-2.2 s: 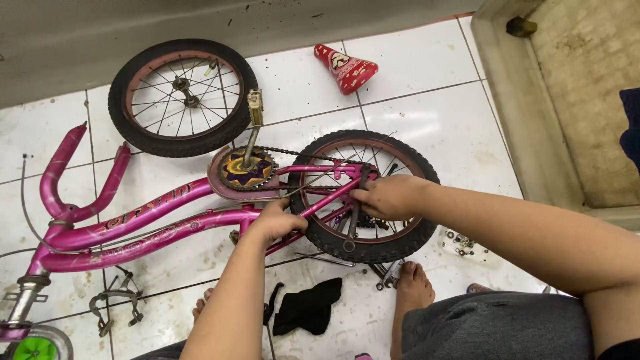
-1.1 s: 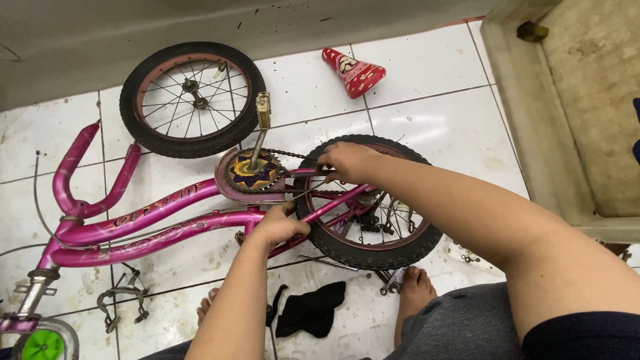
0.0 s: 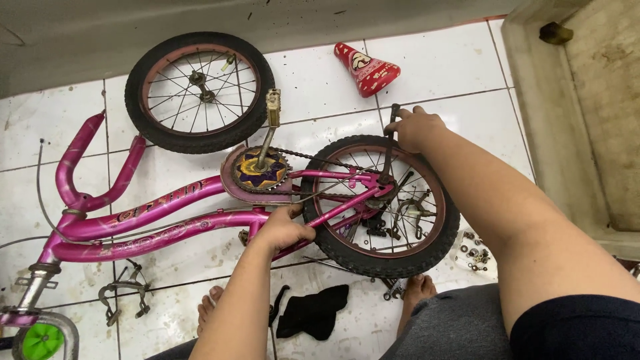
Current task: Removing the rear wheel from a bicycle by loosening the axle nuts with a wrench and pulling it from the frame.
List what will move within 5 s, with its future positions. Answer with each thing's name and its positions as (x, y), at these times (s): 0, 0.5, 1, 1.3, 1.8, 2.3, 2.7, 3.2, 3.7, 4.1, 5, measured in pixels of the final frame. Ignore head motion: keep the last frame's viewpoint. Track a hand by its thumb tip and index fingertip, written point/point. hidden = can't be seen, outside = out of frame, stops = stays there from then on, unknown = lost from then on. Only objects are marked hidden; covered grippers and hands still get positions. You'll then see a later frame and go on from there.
dark double-ended ring wrench: (390, 143) (414, 162) (429, 183) (423, 205) (389, 228) (361, 223) (345, 210) (341, 209) (351, 212) (352, 211) (349, 205)
left hand: (316, 237)/(301, 212) (313, 237)/(302, 211) (308, 234)/(296, 207) (306, 235)/(300, 215) (306, 237)/(298, 222) (303, 236)/(297, 214) (309, 237)/(304, 210) stops
right hand: (405, 136)/(392, 129) (435, 154)/(434, 150) (453, 195)/(458, 189) (453, 229)/(428, 196) (373, 291)/(393, 260) (349, 261)/(340, 240) (325, 241)/(316, 222) (320, 237)/(326, 227) (334, 242)/(336, 232) (330, 243)/(332, 237) (346, 218)/(335, 216)

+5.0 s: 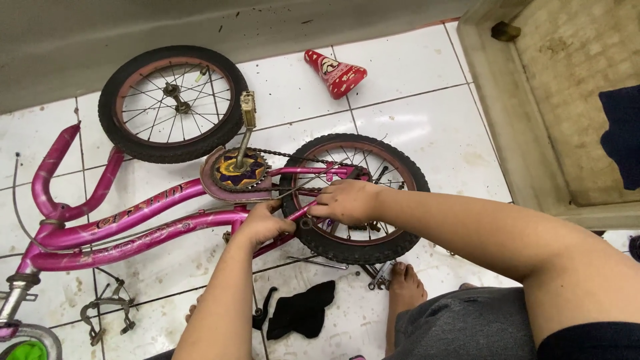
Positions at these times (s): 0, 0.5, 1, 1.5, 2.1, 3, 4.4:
dark double-ended ring wrench: (331, 198) (328, 198) (320, 186) (420, 180) (389, 186) (391, 174) (426, 193)
left hand: (298, 230)/(280, 206) (298, 234)/(280, 208) (298, 230)/(280, 205) (300, 231)/(275, 210) (295, 234)/(278, 212) (299, 234)/(270, 206) (307, 220)/(285, 228)
right hand: (329, 210)/(318, 210) (317, 215)/(308, 217) (313, 196)/(302, 193) (387, 166)/(395, 170) (351, 170)/(362, 172) (363, 168)/(372, 171) (396, 175)/(406, 177)

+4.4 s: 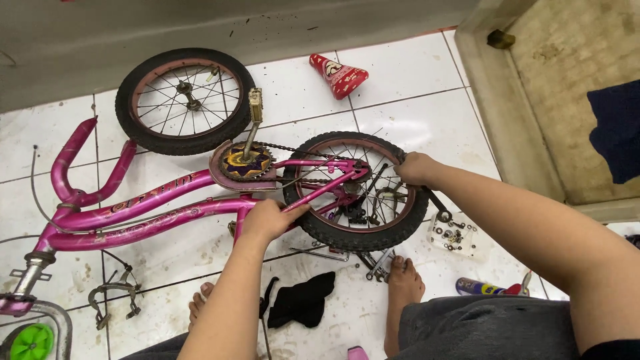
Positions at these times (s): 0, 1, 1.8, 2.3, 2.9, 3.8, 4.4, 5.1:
pink children's bicycle: (228, 195) (243, 190) (242, 195) (230, 193) (217, 188) (231, 186) (220, 178) (231, 172)
dark double-ended ring wrench: (424, 187) (403, 231) (396, 230) (398, 211) (403, 189) (410, 141) (405, 109) (399, 115)
left hand: (309, 209)/(287, 218) (287, 219)/(262, 208) (270, 249)/(270, 255) (259, 238)/(250, 247) (220, 209)/(208, 215) (187, 167)/(177, 171) (169, 120)/(166, 120) (178, 121)/(222, 135)
right hand: (395, 169)/(405, 171) (363, 246)/(368, 221) (361, 241)/(366, 221) (361, 227)/(365, 207) (360, 212)/(365, 188) (370, 176)/(378, 145) (357, 149)/(361, 123) (360, 144)/(360, 126)

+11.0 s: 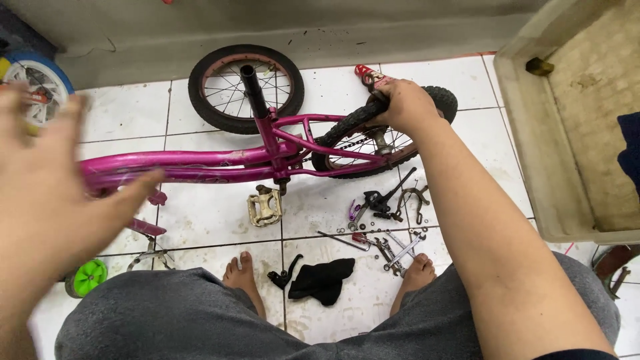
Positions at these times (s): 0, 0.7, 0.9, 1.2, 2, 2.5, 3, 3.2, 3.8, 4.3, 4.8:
pink children's bicycle: (255, 164) (247, 159) (247, 161) (254, 158) (257, 150) (265, 144) (265, 148) (265, 151) (265, 148) (268, 145) (275, 145)
dark double-ended ring wrench: (385, 99) (370, 97) (411, 78) (425, 89) (420, 96) (460, 99) (454, 186) (431, 189) (377, 241) (390, 222) (417, 237)
left hand: (150, 173)/(70, 100) (250, 85)/(237, 66) (254, 84)/(243, 79) (262, 75)/(261, 92) (254, 67)/(248, 82) (258, 67)/(252, 77) (265, 62)/(261, 77) (266, 65)/(263, 79) (254, 72)/(252, 80) (252, 74)/(249, 82) (250, 72)/(244, 76)
right hand: (373, 126)/(380, 110) (361, 129)/(364, 98) (397, 117)/(402, 84) (409, 112)/(415, 89) (396, 121)/(408, 99) (419, 100)/(438, 87) (423, 157)/(431, 165) (409, 180)/(418, 180) (368, 246)/(370, 236) (383, 226)/(383, 217) (405, 232)/(395, 213)

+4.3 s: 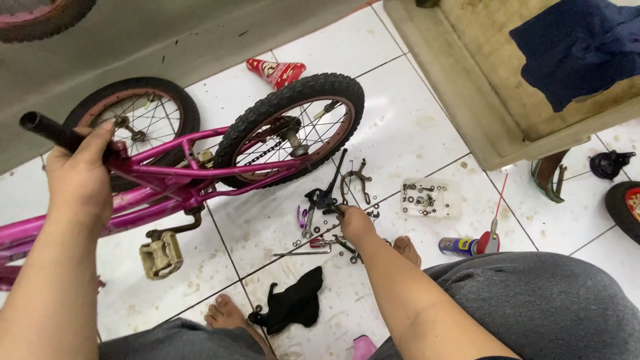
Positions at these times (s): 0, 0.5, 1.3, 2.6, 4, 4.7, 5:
pink children's bicycle: (162, 195) (175, 190) (169, 184) (166, 192) stops
dark double-ended ring wrench: (345, 214) (376, 218) (384, 219) stops
left hand: (102, 125)/(104, 134) (100, 123)/(96, 129) (112, 118)/(116, 125) (112, 117)/(117, 125) stops
right hand: (341, 219)/(339, 210) (364, 217)/(350, 200) (327, 195)/(324, 176) (311, 167)/(326, 150) (311, 166)/(320, 156) stops

